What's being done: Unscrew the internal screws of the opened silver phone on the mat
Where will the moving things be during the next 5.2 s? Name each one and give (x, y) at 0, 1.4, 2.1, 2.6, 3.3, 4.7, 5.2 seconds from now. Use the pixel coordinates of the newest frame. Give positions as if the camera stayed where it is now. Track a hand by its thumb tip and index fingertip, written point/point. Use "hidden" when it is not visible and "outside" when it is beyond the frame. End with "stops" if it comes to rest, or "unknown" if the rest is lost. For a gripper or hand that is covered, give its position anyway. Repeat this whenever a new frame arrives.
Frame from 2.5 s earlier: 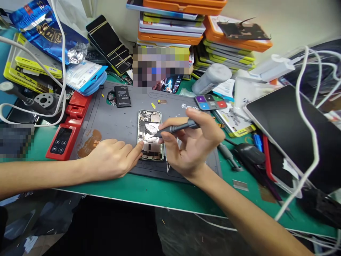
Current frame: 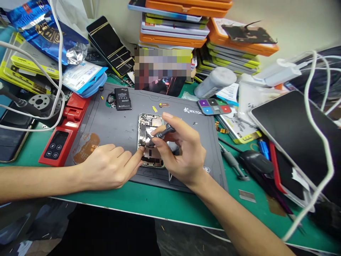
grey precision screwdriver: (163, 133) (174, 126) (164, 141) (172, 130) (178, 128) (188, 124) (185, 125)
left hand: (139, 162)/(141, 150) (138, 161)/(143, 150) (137, 159)/(127, 162) (130, 154)/(121, 161) (120, 131)/(112, 142) (142, 147)/(135, 142) (136, 125)/(131, 124)
right hand: (153, 142)/(172, 119) (170, 131)/(185, 101) (162, 147)/(168, 117) (177, 130)/(185, 103) (183, 127)/(191, 102) (197, 121)/(203, 93) (188, 126)/(201, 94)

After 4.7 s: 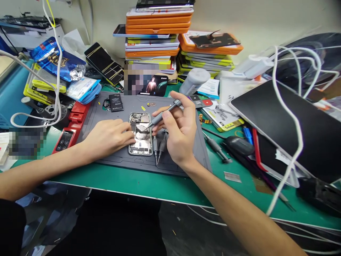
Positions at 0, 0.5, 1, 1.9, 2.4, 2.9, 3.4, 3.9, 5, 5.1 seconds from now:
grey precision screwdriver: (162, 116) (158, 116) (136, 135) (153, 123) (152, 122) (153, 122) (154, 121) (152, 122) stops
left hand: (134, 140)/(129, 137) (124, 121)/(122, 121) (116, 116)/(115, 116) (134, 142)/(140, 140) (133, 140)/(141, 138) (136, 142)/(140, 139) (136, 139)/(141, 139) (137, 140)/(142, 138) (136, 142)/(141, 141) (136, 142)/(141, 141)
right hand: (165, 113)/(170, 92) (159, 117)/(165, 93) (137, 138)/(131, 125) (157, 117)/(158, 104) (156, 116)/(156, 104) (156, 117)/(158, 104) (157, 117)/(159, 105) (156, 118)/(157, 106) (154, 119)/(154, 108) (153, 118)/(153, 107)

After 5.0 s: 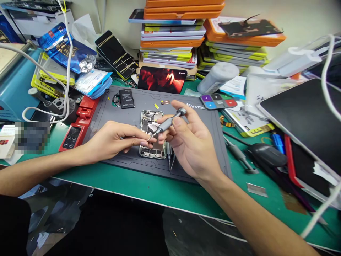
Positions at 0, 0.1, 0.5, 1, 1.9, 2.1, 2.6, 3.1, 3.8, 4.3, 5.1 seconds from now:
grey precision screwdriver: (167, 124) (167, 124) (165, 125) (166, 124) (178, 117) (178, 117) (173, 127) (160, 129) (157, 129) (156, 128) (156, 124)
left hand: (149, 143)/(155, 142) (149, 143)/(155, 142) (148, 143)/(155, 141) (148, 144)/(155, 144) (141, 140)/(139, 138) (141, 141)/(140, 138) (142, 143)/(142, 141) (141, 144)/(142, 142) (143, 144)/(144, 143) (142, 144)/(142, 142) (143, 144)/(141, 142)
right hand: (173, 118)/(172, 105) (172, 117)/(172, 104) (170, 117)/(168, 106) (170, 118)/(169, 106) (185, 110)/(186, 99) (184, 111)/(185, 99) (167, 132)/(178, 109) (156, 138)/(161, 117) (156, 137)/(154, 115) (162, 132)/(154, 111) (163, 131)/(152, 108)

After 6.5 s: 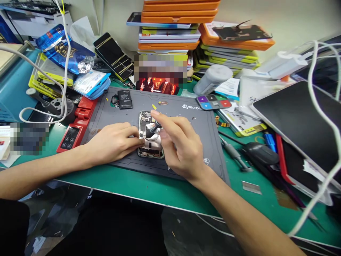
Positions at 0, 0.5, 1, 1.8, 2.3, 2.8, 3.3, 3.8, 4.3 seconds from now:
grey precision screwdriver: (153, 127) (153, 127) (153, 127) (154, 127) (155, 127) (153, 128) (152, 129) (153, 128) (163, 130)
left hand: (140, 144)/(141, 143) (141, 144)/(139, 142) (134, 129)/(135, 130) (139, 140)/(138, 139) (138, 143)/(137, 142) (140, 143)/(138, 142) (140, 143)/(137, 141) (138, 140)/(137, 138) (127, 109)/(133, 123)
right hand: (165, 134)/(152, 111) (167, 133)/(153, 110) (165, 134)/(154, 109) (154, 134)/(152, 110) (160, 134)/(155, 106) (155, 134)/(152, 111) (159, 134)/(151, 111) (156, 135)/(151, 111) (154, 140)/(163, 120)

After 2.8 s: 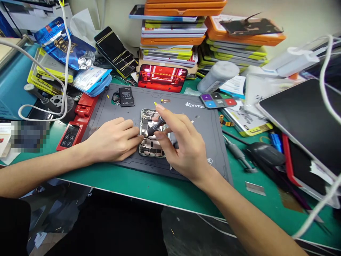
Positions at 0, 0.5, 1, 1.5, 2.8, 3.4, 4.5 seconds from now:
grey precision screwdriver: (155, 127) (155, 127) (155, 127) (166, 129) (172, 120) stops
left hand: (141, 142)/(139, 140) (141, 142)/(139, 140) (140, 138)/(138, 137) (129, 107)/(134, 121) (147, 140)/(148, 131) (144, 139)/(144, 138) (147, 140)/(149, 140)
right hand: (157, 133)/(154, 108) (161, 132)/(154, 109) (158, 134)/(154, 109) (156, 139)/(166, 118) (172, 125)/(180, 99) (171, 124)/(180, 99) (173, 122)/(179, 97)

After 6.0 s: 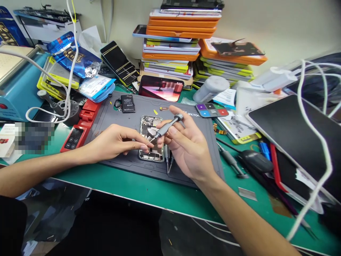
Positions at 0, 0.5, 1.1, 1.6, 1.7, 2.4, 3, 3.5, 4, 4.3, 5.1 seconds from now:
grey precision screwdriver: (166, 128) (184, 124) (156, 130) (154, 131) (153, 131) (150, 131) (149, 131) (147, 131) (114, 151) (108, 145) (112, 142)
left hand: (148, 149)/(152, 148) (138, 120)/(133, 133) (140, 127)/(132, 139) (142, 129)/(133, 141) (142, 130)/(133, 142) (143, 131)/(134, 142) (142, 129)/(133, 142) (119, 101)/(117, 115) (104, 86)/(101, 106) (106, 86)/(100, 106) (101, 87)/(98, 103)
right hand: (168, 127)/(170, 109) (180, 127)/(205, 101) (153, 140)/(162, 114) (150, 141)/(158, 115) (150, 140)/(158, 114) (159, 135)/(150, 115) (161, 136)/(151, 115) (145, 144)/(149, 122) (94, 154)/(106, 154) (97, 147)/(101, 153) (105, 143)/(101, 145)

